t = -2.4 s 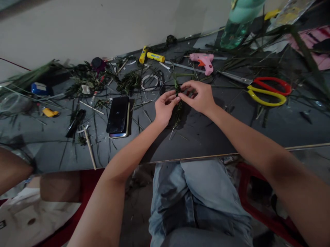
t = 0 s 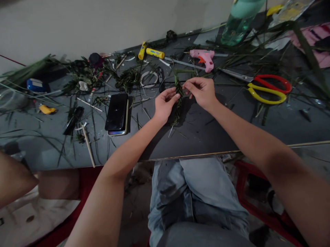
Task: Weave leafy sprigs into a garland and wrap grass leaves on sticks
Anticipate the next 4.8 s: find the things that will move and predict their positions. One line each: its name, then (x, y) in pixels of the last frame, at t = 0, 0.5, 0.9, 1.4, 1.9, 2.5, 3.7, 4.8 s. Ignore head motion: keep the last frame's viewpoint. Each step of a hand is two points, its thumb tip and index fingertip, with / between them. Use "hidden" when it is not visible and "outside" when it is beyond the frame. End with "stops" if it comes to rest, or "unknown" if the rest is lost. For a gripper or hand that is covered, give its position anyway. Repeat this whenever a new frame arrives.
woven green leaf sprig: (178, 104) (178, 103) (178, 102) (179, 101) (176, 100) (190, 110) (189, 115) (195, 119)
red and yellow scissors: (255, 83) (255, 83) (255, 83) (255, 83) (255, 83) (255, 83) hidden (202, 75)
left hand: (182, 94)/(176, 90) (180, 95)/(178, 89) (179, 94)/(177, 89) (178, 93)/(177, 88) (175, 89)/(174, 86) (187, 100)/(183, 93) (182, 97)/(180, 93) (191, 106)/(189, 102)
right hand: (183, 82)/(181, 87) (187, 72)/(189, 82) (212, 67)/(207, 81) (180, 89)/(185, 88) (221, 45)/(213, 70) (180, 95)/(187, 94) unknown

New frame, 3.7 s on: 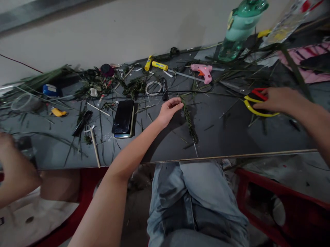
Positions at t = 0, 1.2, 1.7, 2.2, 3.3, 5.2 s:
woven green leaf sprig: (189, 121) (195, 125) (205, 124) (199, 110) (201, 111) (200, 114)
red and yellow scissors: hidden (201, 89) (199, 88) (221, 77) (207, 104) (239, 92)
left hand: (183, 105)/(181, 102) (191, 114)/(190, 110) (189, 108)/(187, 109) (176, 99)/(176, 100) (179, 99)/(180, 101) (180, 99)/(179, 101)

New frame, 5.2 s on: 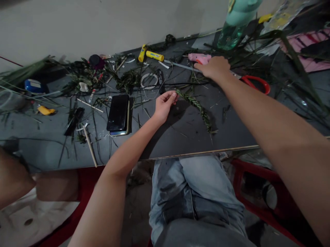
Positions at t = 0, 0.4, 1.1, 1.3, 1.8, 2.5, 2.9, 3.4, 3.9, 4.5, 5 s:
pink hot glue gun: (201, 59) (198, 59) (201, 69) (203, 73) (202, 74) (204, 71) (204, 71) (205, 71) (205, 71) (203, 66) (197, 76)
left hand: (178, 92)/(177, 94) (179, 94)/(179, 95) (179, 92)/(179, 95) (179, 92)/(179, 95) (179, 91)/(179, 96) (179, 92)/(179, 96) (179, 92)/(179, 96) (179, 93)/(179, 97) (179, 92)/(178, 97) (180, 94)/(179, 100) (182, 95)/(180, 102)

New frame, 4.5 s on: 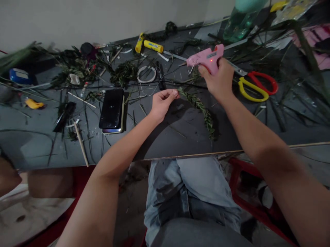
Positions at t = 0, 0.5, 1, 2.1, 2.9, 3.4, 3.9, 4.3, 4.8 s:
woven green leaf sprig: (200, 106) (201, 109) (202, 109) (204, 111) (206, 104) (200, 106) (199, 107) (197, 106) (199, 112)
pink hot glue gun: (207, 58) (200, 69) stops
left hand: (179, 90)/(178, 96) (181, 91)/(179, 99) (182, 92)/(179, 96) (186, 93)/(181, 99) (181, 90)/(179, 96) (181, 89)/(180, 95) (179, 87)/(176, 96) (181, 87)/(178, 96) (186, 94)/(181, 101)
right hand: (201, 70)/(208, 69) (199, 76)/(197, 74) (182, 90)/(184, 93) (183, 91)/(186, 93) (188, 87)/(192, 91) (186, 86)/(189, 90) (184, 94)/(188, 97) (203, 65)/(203, 83) (180, 95)/(185, 94)

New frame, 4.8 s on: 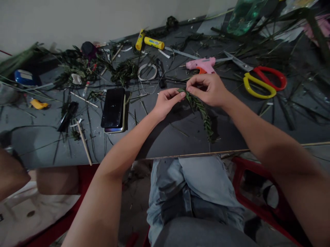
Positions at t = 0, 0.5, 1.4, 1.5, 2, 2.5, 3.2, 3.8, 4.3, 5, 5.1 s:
woven green leaf sprig: (201, 110) (204, 112) (201, 109) (202, 109) (193, 110) (194, 108) (192, 112) (194, 114) (193, 111) (194, 116) (194, 112)
left hand: (188, 92)/(183, 99) (190, 98)/(187, 101) (189, 94)/(186, 98) (187, 93)/(184, 98) (181, 86)/(181, 89) (181, 84)/(180, 93) (184, 89)/(181, 94) (185, 89)/(183, 94) (182, 84)/(183, 91) (181, 86)/(182, 90) (178, 84)/(182, 86)

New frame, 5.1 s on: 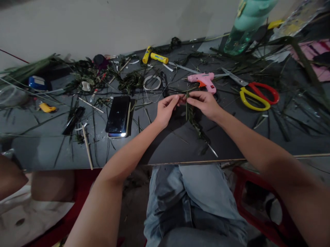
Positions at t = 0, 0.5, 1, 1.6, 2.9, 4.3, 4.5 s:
woven green leaf sprig: (195, 121) (193, 118) (192, 117) (191, 114) (192, 119) (189, 116) (186, 117)
left hand: (181, 96)/(184, 97) (186, 102)/(183, 99) (185, 102)/(179, 89) (173, 90)/(177, 94) (185, 104)/(181, 93) (183, 99)/(180, 94) (181, 97)/(178, 95)
right hand: (183, 102)/(183, 103) (182, 101)/(182, 102) (181, 106)/(186, 104) (186, 101)/(189, 101) (180, 104)/(187, 105) (201, 81)/(212, 80) unknown

